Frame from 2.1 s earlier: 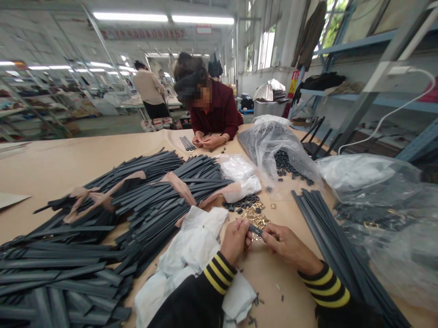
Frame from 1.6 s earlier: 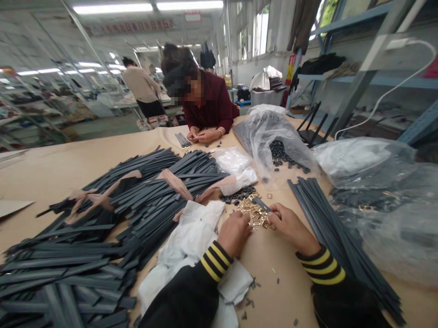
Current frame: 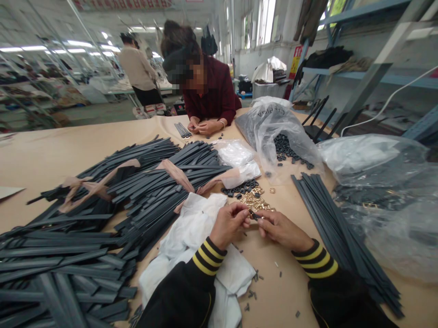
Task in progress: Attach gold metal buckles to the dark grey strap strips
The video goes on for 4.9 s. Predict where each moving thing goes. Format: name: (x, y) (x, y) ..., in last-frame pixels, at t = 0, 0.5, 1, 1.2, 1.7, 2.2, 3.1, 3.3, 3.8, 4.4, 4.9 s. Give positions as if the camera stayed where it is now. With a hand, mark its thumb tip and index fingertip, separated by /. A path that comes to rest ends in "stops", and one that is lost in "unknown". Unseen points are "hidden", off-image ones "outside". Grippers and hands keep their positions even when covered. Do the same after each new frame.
dark grey strap strip: (258, 217) (255, 222) (256, 219) (253, 221) (250, 217) (250, 213) (249, 214) (247, 215) (248, 215) (265, 237) (263, 228)
gold metal buckle: (250, 213) (246, 216) (246, 213) (257, 224) (252, 218) (256, 216) (256, 219) (255, 219) (255, 219) hidden hidden
left hand: (251, 210)/(249, 210) (249, 214)/(248, 212) (247, 212)/(246, 210) (254, 218)/(252, 217) (254, 215)/(252, 218) (255, 217)/(256, 218) (257, 217)/(253, 220) (257, 219)/(253, 218) (255, 218)/(253, 220) (261, 234)/(260, 229) (258, 222)/(250, 223)
right hand: (259, 221)/(253, 224) (262, 226)/(251, 227) (264, 223)/(257, 228) (262, 224)/(258, 232) (256, 223)/(255, 219) (256, 220)/(258, 217) (257, 222)/(261, 223) (255, 223)/(261, 219) (256, 222)/(263, 227) (260, 234)/(267, 235) (264, 234)/(260, 237)

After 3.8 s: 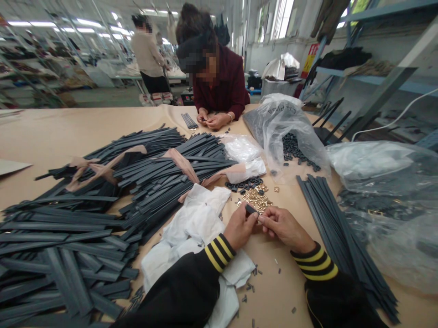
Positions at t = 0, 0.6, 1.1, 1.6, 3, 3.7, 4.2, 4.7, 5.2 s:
dark grey strap strip: (251, 210) (268, 233) (267, 224) (263, 225) (272, 199) (273, 195) (277, 196) stops
left hand: (258, 214)/(257, 216) (265, 229)/(263, 225) (262, 218)/(253, 219) (264, 221)/(259, 224) (251, 206)/(250, 213) (254, 209)/(253, 218) (253, 208)/(253, 219) (251, 206)/(251, 218) (260, 215)/(259, 219)
right hand: (259, 218)/(265, 224) (263, 229)/(270, 232) (267, 230)/(262, 233) (261, 221)/(270, 234) (257, 210)/(258, 212) (257, 210)/(257, 210) (257, 213)/(257, 212) (257, 216)/(253, 213) (253, 219)/(256, 221)

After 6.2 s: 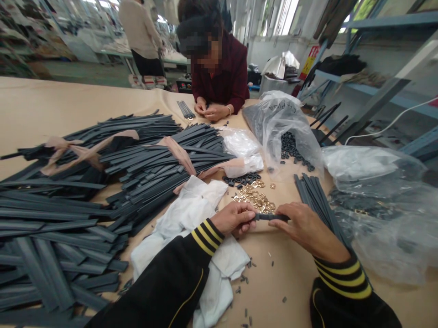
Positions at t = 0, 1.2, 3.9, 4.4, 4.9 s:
dark grey strap strip: (271, 217) (259, 223) hidden hidden hidden
left hand: (257, 214)/(256, 217) (255, 220)/(255, 223) (237, 227)/(237, 224) unknown
right hand: (270, 224)/(277, 223) (260, 224)/(264, 236) unknown

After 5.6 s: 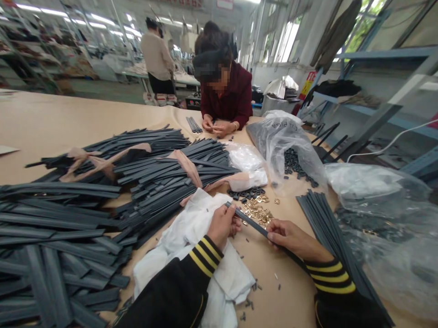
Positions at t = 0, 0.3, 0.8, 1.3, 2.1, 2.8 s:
dark grey strap strip: (264, 231) (266, 234) (276, 248) (299, 216) (268, 239) (262, 234)
left hand: (238, 204)/(239, 209) (241, 207)/(243, 216) (257, 219)/(256, 231) (273, 242)/(273, 245) (257, 221)/(255, 227) (257, 227)/(258, 232)
right hand: (268, 236)/(271, 238) (269, 237)/(270, 240) (264, 237)/(264, 238) (303, 206)/(297, 206) (273, 234)/(269, 232) (260, 234)/(259, 237)

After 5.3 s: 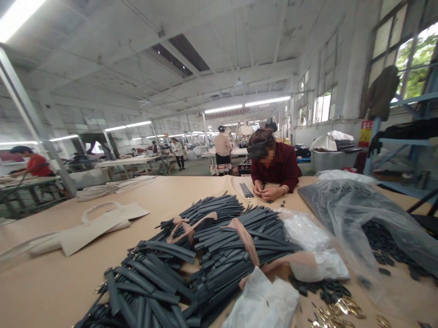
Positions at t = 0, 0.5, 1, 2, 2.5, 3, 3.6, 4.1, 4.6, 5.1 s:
left hand: (208, 210)/(217, 215) (243, 237)/(255, 244) outside outside outside outside outside outside outside outside

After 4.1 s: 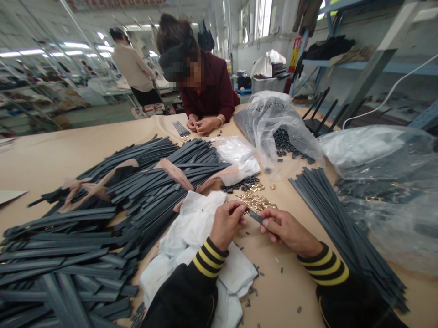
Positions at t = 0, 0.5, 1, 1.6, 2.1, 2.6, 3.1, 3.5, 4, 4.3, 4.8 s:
dark grey strap strip: (257, 218) (257, 222) (251, 218) (251, 213) (253, 213) (257, 215) (257, 225) (264, 228) (264, 225) hidden hidden
gold metal buckle: (246, 210) (246, 213) (257, 222) (257, 218) (260, 217) (263, 218) hidden hidden hidden hidden hidden
left hand: (248, 207)/(248, 208) (249, 211)/(248, 212) (261, 216)/(258, 222) (255, 214)/(255, 220) (256, 214)/(255, 219) (255, 211)/(260, 216) (264, 225)/(261, 228) (259, 220)/(257, 225) (264, 221)/(261, 231) (263, 228)/(259, 235) (259, 225)/(263, 228)
right hand: (262, 221)/(259, 220) (264, 228)/(263, 228) (256, 223)/(260, 226) (260, 221)/(261, 222) (260, 221)/(265, 224) (262, 218)/(271, 217) (260, 227)/(269, 226) (265, 232)/(265, 235) (266, 227)/(274, 240) (265, 229)/(271, 240) (230, 195)/(229, 194)

